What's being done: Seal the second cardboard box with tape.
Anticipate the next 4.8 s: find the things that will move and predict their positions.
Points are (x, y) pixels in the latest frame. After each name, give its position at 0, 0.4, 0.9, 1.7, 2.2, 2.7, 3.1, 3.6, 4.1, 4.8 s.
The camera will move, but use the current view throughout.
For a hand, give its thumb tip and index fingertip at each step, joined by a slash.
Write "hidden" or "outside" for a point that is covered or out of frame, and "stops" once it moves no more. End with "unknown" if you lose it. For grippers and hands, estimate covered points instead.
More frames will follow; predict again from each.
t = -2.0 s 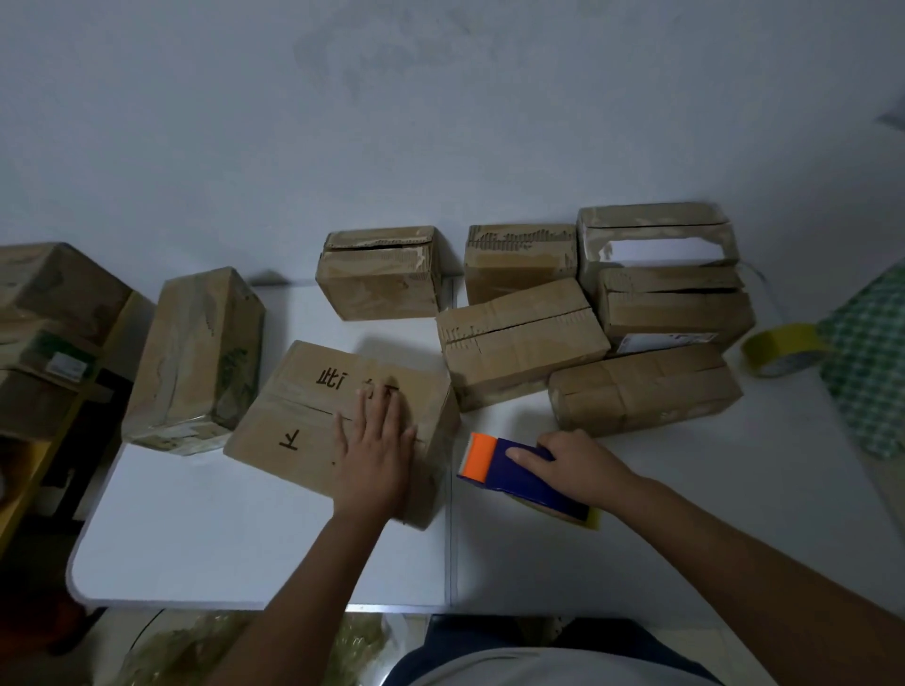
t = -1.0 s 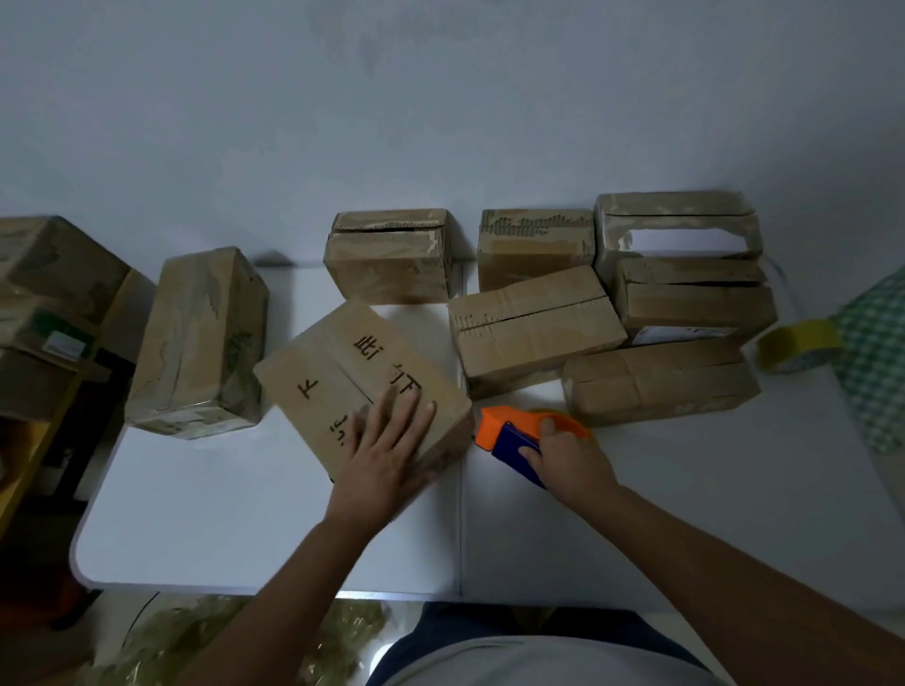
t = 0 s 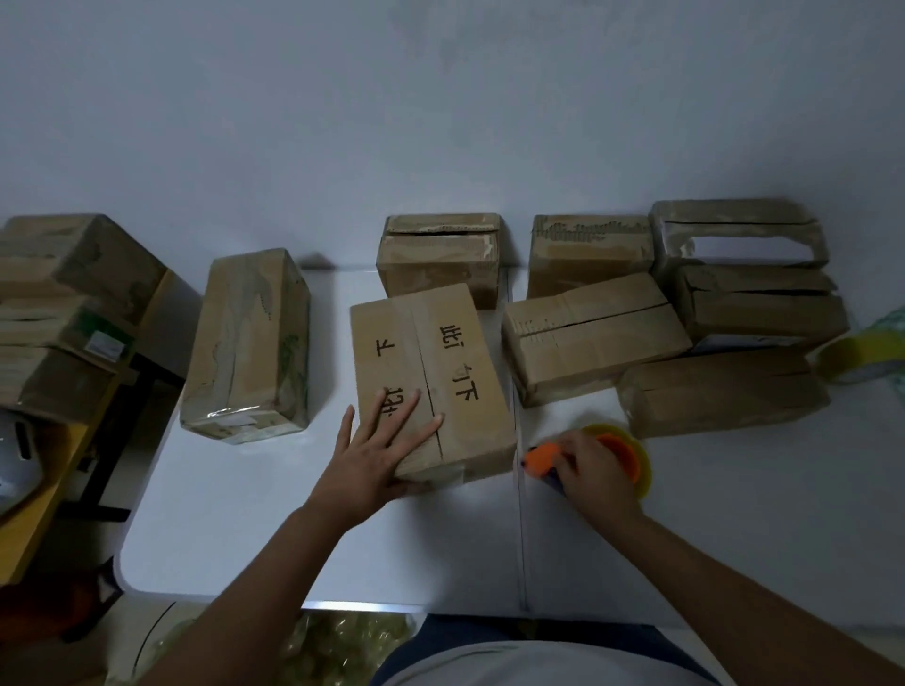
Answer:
cardboard box with black Chinese characters: (428, 383) (429, 376) (440, 366) (443, 369) (443, 369) (443, 369) (443, 369) (443, 369) (443, 369) (426, 368)
orange and blue tape dispenser: (587, 461) (584, 461) (573, 377) (562, 441) (553, 451) (585, 455) (575, 450) (603, 437) (597, 433) (554, 462)
left hand: (415, 483)/(430, 410) (413, 464)/(424, 402) (430, 453)/(436, 390) (481, 396)/(491, 403) (464, 412)/(481, 415) (402, 410)/(408, 412) (371, 401)/(375, 411) (333, 423)/(334, 426) (337, 422)/(338, 427) (342, 411)/(332, 424)
right hand: (555, 454)/(558, 454) (577, 488)/(580, 468) (590, 364)/(586, 377) (550, 401)/(566, 425) (530, 417)/(557, 429) (549, 422)/(578, 431) (543, 416)/(574, 433) (568, 406)/(598, 421) (553, 404)/(599, 420) (519, 428)/(564, 451)

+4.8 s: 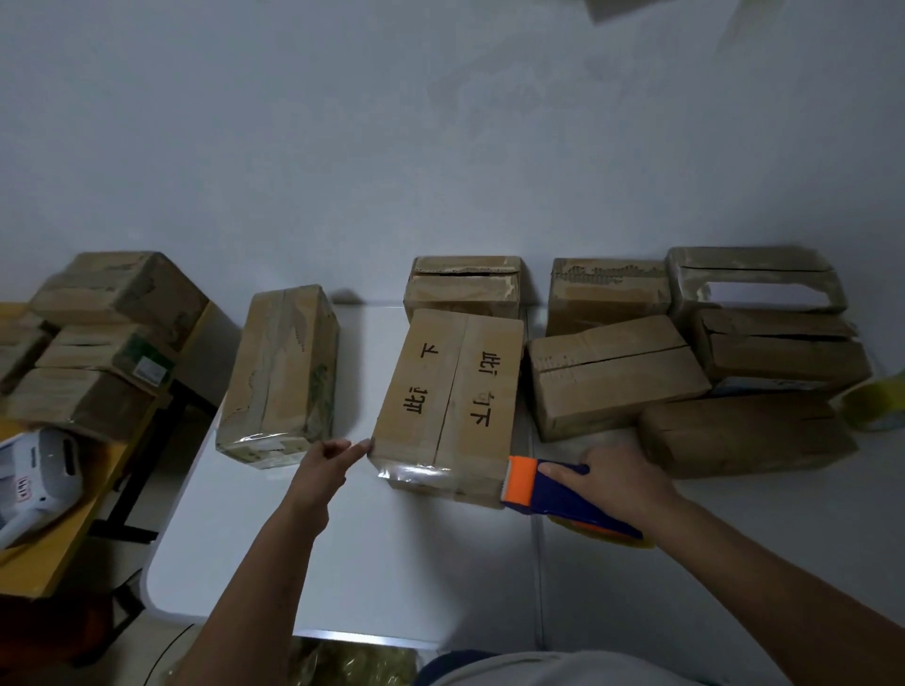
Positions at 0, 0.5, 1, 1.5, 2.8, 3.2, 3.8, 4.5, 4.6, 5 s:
orange and blue tape dispenser: (573, 496) (571, 502) (570, 502) (586, 500) (608, 483) (607, 494) (617, 502) stops
left hand: (368, 438)/(357, 451) (370, 441)/(359, 450) (430, 426)/(433, 386) (485, 472)/(507, 435) (511, 455)/(516, 447) (512, 455)/(515, 446) (511, 458)/(518, 448) (510, 451)/(520, 439) (501, 435)/(515, 426) (486, 471)/(487, 424)
right hand: (538, 462)/(583, 486) (542, 466)/(584, 493) (542, 468)/(583, 495) (563, 467)/(602, 496) (587, 446)/(617, 470) (596, 486)/(614, 482) (526, 478)/(518, 462) (553, 456)/(548, 453) (549, 457)/(547, 464) (553, 450)/(550, 455)

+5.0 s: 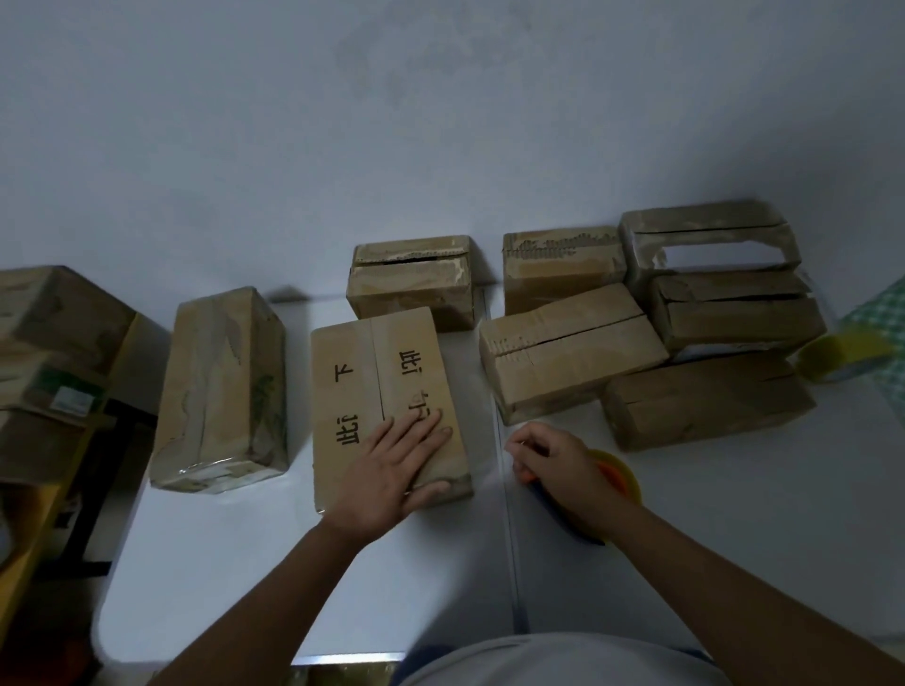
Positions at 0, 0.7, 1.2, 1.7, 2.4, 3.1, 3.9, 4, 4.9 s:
cardboard box with black Chinese characters: (386, 409) (387, 410) (387, 405) (385, 400) (386, 405) (407, 414) (404, 414) (403, 414) (407, 407)
left hand: (445, 478)/(444, 426) (476, 482)/(451, 430) (440, 494)/(446, 426) (439, 492)/(445, 428) (440, 503)/(448, 431) (454, 471)/(466, 421) (303, 506)/(328, 509) (314, 514)/(326, 511) (345, 484)/(348, 483)
right hand: (514, 446)/(511, 452) (517, 441)/(515, 449) (501, 430)/(500, 438) (462, 426)/(465, 425) (449, 439)/(454, 413) (483, 490)/(489, 422) (374, 510)/(371, 437) (376, 513)/(373, 439) (382, 504)/(377, 439)

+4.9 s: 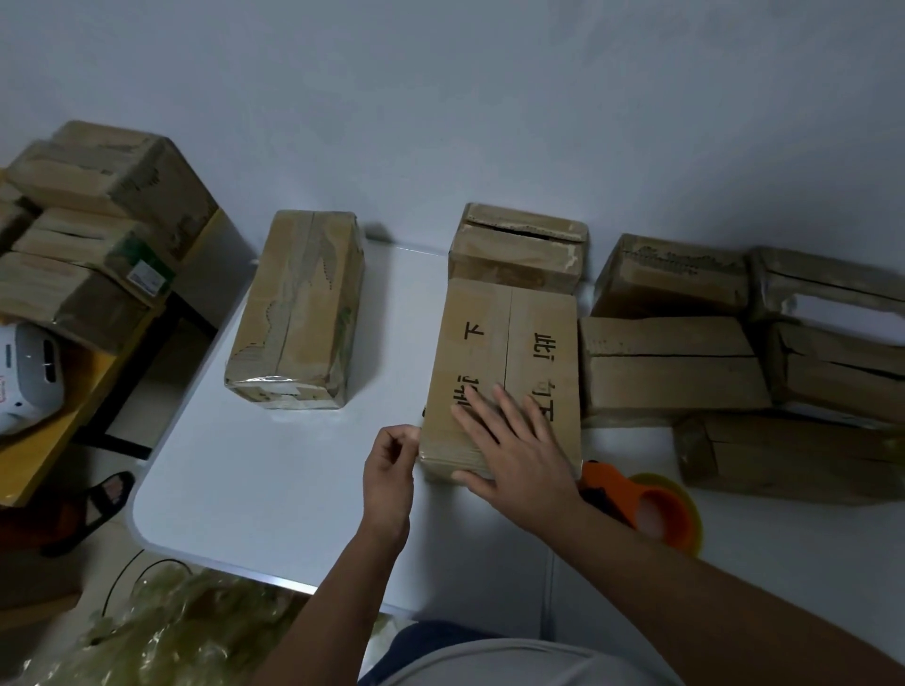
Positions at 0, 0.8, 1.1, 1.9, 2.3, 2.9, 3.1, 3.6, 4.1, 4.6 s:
cardboard box with black Chinese characters: (503, 380) (508, 384) (508, 383) (486, 393) (472, 401) (457, 424) (459, 422) (498, 400) (506, 389) (505, 375)
left hand: (416, 438)/(421, 438) (431, 441)/(439, 416) (428, 464)/(430, 407) (497, 408)/(471, 353) (513, 458)/(500, 370) (491, 465)/(495, 408) (474, 459)/(469, 400) (470, 401)/(469, 345) (502, 476)/(507, 402) (491, 459)/(504, 410)
right hand: (457, 469)/(463, 404) (458, 466)/(465, 400) (455, 467)/(463, 398) (547, 408)/(561, 378) (578, 396)/(594, 368) (572, 408)/(587, 377) (546, 412)/(556, 372) (578, 448)/(598, 412) (590, 463)/(594, 435) (605, 531)/(633, 524)

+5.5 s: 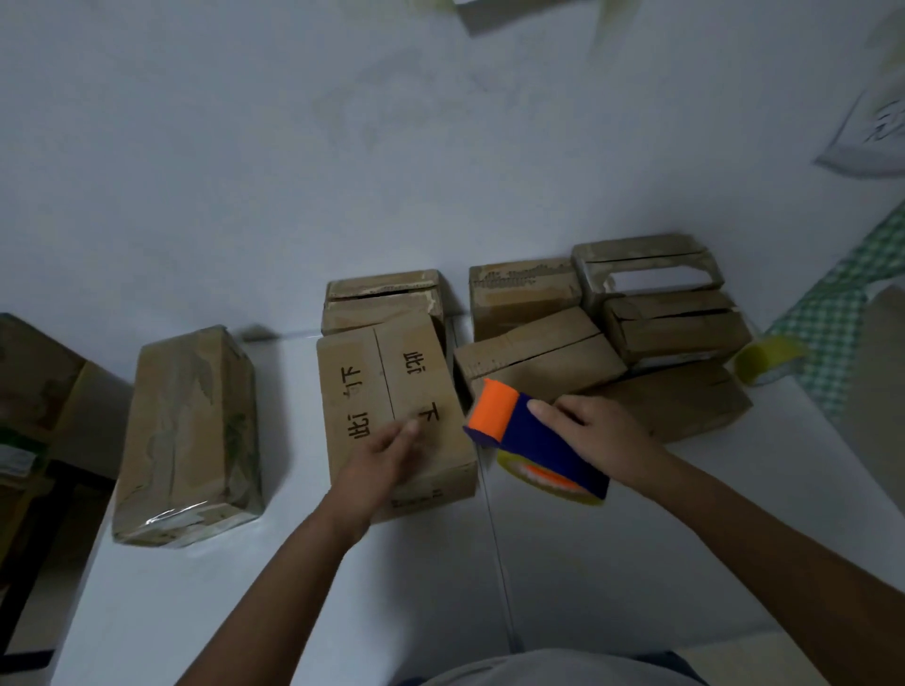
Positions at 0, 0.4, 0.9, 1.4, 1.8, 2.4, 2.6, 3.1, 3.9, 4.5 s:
orange and blue tape dispenser: (536, 441) (530, 443) (526, 452) (519, 453) (554, 448) (536, 442) (537, 443) (538, 439) (511, 422) (483, 456)
left hand: (416, 422)/(429, 425) (438, 420)/(464, 434) (454, 447)/(462, 447) (409, 443)/(416, 447) (314, 480)/(321, 486) (304, 484)/(310, 495) (300, 484)/(304, 493) (313, 498)/(320, 504) (317, 497)/(324, 508) (311, 477)/(301, 497)
right hand: (533, 400)/(553, 437) (514, 417)/(539, 445) (503, 426)/(528, 451) (479, 439)/(509, 446) (517, 434)/(552, 441) (507, 434)/(545, 440) (504, 434)/(541, 442) (512, 432)/(551, 433) (496, 433)/(543, 433) (475, 462)/(525, 470)

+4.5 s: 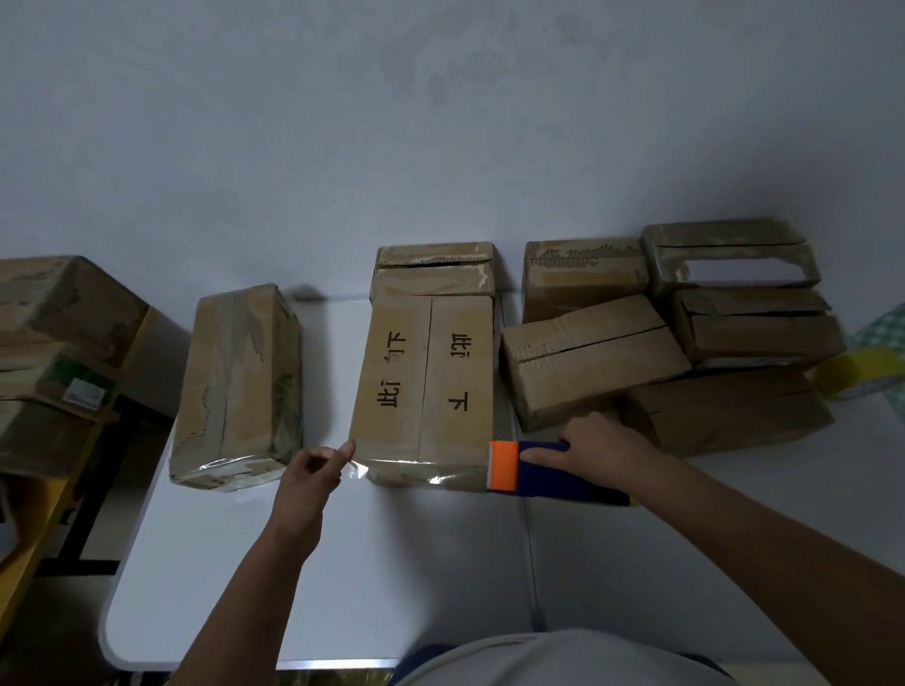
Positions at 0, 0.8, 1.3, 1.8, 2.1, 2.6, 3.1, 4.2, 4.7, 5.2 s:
orange and blue tape dispenser: (557, 472) (559, 479) (573, 481) (601, 484) (607, 480) (616, 485) (581, 463) (601, 482) stops
left hand: (352, 445)/(341, 463) (445, 433)/(457, 403) (458, 453)/(474, 412) (462, 451)/(471, 417) (494, 460)/(495, 446) (494, 460)/(496, 443) (499, 454)/(497, 442) (469, 459)/(474, 421) (468, 494)/(481, 429) (460, 497)/(470, 422)
right hand: (519, 451)/(570, 465) (519, 454)/(564, 470) (545, 459)/(583, 469) (570, 463)/(607, 472) (573, 464)/(612, 466) (587, 468)/(622, 476) (556, 439)/(595, 452) (526, 451)/(519, 461) (521, 447)/(515, 455) (504, 438)/(503, 448)

